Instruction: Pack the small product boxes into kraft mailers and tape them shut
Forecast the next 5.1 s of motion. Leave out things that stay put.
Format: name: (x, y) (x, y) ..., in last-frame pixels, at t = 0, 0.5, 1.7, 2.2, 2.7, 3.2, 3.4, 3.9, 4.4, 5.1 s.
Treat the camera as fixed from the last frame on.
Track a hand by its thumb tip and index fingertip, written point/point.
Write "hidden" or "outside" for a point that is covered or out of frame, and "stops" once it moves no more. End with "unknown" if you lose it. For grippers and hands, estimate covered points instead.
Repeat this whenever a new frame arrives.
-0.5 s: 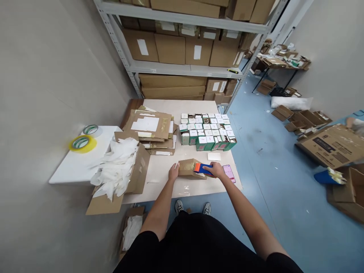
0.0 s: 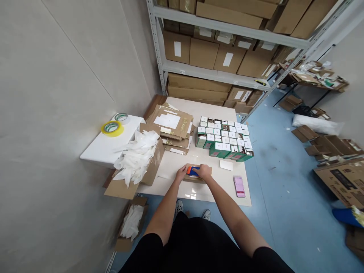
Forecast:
small kraft mailer box: (197, 174) (207, 177) (203, 173) (192, 171) (203, 175) stops
orange and blue tape dispenser: (194, 171) (207, 174) (226, 177) (197, 167) (206, 169) (218, 173) (229, 177) (226, 178) (226, 180) (229, 185)
left hand: (188, 165)/(187, 163) (200, 169)/(200, 169) (192, 167)/(190, 166) (190, 159)/(188, 157) (198, 164)/(196, 162) (202, 165)/(200, 162) stops
right hand: (193, 169)/(200, 169) (206, 171)/(213, 172) (227, 175)/(232, 177) (197, 164)/(203, 165) (205, 167)/(212, 165) (219, 172)/(225, 171) (231, 176)/(237, 177) (228, 178)/(234, 178) (230, 186)/(230, 183) (223, 179)/(222, 176)

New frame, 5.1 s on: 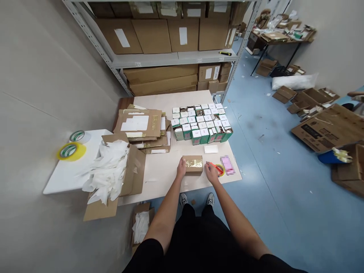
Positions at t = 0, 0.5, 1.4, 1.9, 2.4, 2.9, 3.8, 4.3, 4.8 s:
small kraft mailer box: (193, 165) (193, 163) (186, 161) stops
white adhesive label: (211, 149) (211, 149) (211, 149) (211, 147) (210, 151) (212, 149) (231, 141) (212, 146) (165, 145)
right hand: (207, 166)/(207, 163) (201, 159)/(200, 158) (203, 157)/(204, 148) (217, 154)/(216, 149) (217, 158)/(213, 151) (215, 148)/(216, 149) (238, 140)/(239, 143) (217, 139)/(215, 137) (179, 154)/(179, 154)

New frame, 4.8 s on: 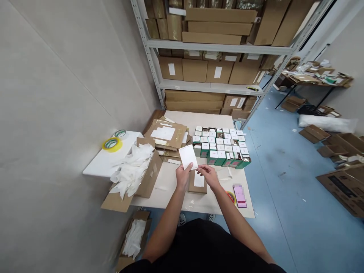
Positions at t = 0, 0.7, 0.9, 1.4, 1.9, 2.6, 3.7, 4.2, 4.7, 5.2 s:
white adhesive label: (188, 157) (171, 159) (170, 159) (176, 160) (199, 163) (218, 161) (197, 170) (94, 212) outside outside
translucent label backing paper: hidden hidden hidden hidden hidden hidden (197, 164) (158, 182) (99, 252) (104, 260)
left hand: (193, 163)/(192, 163) (176, 165)/(177, 164) (175, 166)/(176, 166) (181, 165)/(182, 165) (200, 165)/(199, 162) (215, 162)/(215, 163) (196, 174)/(196, 174) (94, 219)/(102, 220) outside outside
right hand: (199, 168)/(197, 169) (181, 171)/(182, 173) (181, 172)/(181, 173) (187, 171)/(187, 172) (202, 164)/(202, 165) (220, 164)/(219, 166) (202, 170)/(200, 171) (161, 183)/(166, 185) (97, 249)/(101, 246) (100, 254)/(102, 255)

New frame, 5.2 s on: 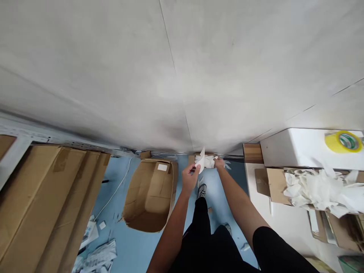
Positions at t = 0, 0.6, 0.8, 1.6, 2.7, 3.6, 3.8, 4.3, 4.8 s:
small kraft mailer box: outside outside outside outside outside (317, 257) (314, 254) outside outside
white adhesive label: (201, 160) (246, 167) (295, 195) outside outside hidden hidden hidden hidden
left hand: (199, 165)/(200, 167) (245, 182)/(245, 181) (285, 213)/(285, 211) outside (310, 272)/(311, 272) (310, 260)/(307, 238) (306, 262)/(304, 237) outside/(342, 255) outside
right hand: (214, 157)/(213, 159) (255, 187)/(248, 185) (304, 222)/(292, 217) outside outside outside (307, 266)/(308, 261) outside outside

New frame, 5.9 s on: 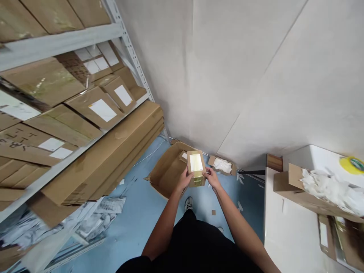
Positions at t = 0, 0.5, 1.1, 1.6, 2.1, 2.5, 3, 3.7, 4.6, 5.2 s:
small kraft mailer box: (196, 167) (185, 156) hidden hidden hidden hidden hidden hidden hidden hidden
left hand: (192, 171)/(190, 163) (178, 150)/(173, 145) (219, 150)/(219, 144) (331, 222)/(328, 210) outside outside outside outside outside outside
right hand: (203, 172)/(203, 167) (196, 156)/(199, 150) (231, 165)/(235, 159) (340, 242)/(347, 236) outside outside unknown

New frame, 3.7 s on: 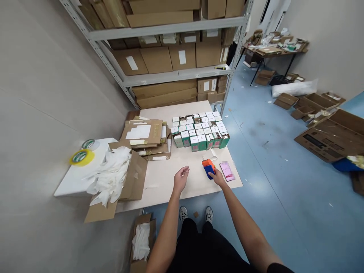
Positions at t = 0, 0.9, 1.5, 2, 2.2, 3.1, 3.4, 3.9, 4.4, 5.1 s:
orange and blue tape dispenser: (209, 168) (204, 162) (201, 161) (179, 152) (161, 157) (72, 176) (80, 181) (72, 178) stops
left hand: (189, 170)/(189, 168) (199, 151)/(201, 154) (196, 161)/(198, 152) (143, 167)/(134, 156) (116, 175)/(112, 166) outside/(5, 236) outside/(1, 239) (43, 198)/(49, 191) (124, 158)/(129, 153) (171, 148)/(171, 145)
right hand: (209, 173)/(209, 171) (206, 169)/(204, 163) (202, 166)/(200, 162) (178, 159)/(179, 156) (157, 164)/(161, 159) (72, 182)/(73, 177) (79, 185)/(81, 181) (75, 181)/(76, 174) (149, 162)/(152, 157) (193, 141)/(196, 135)

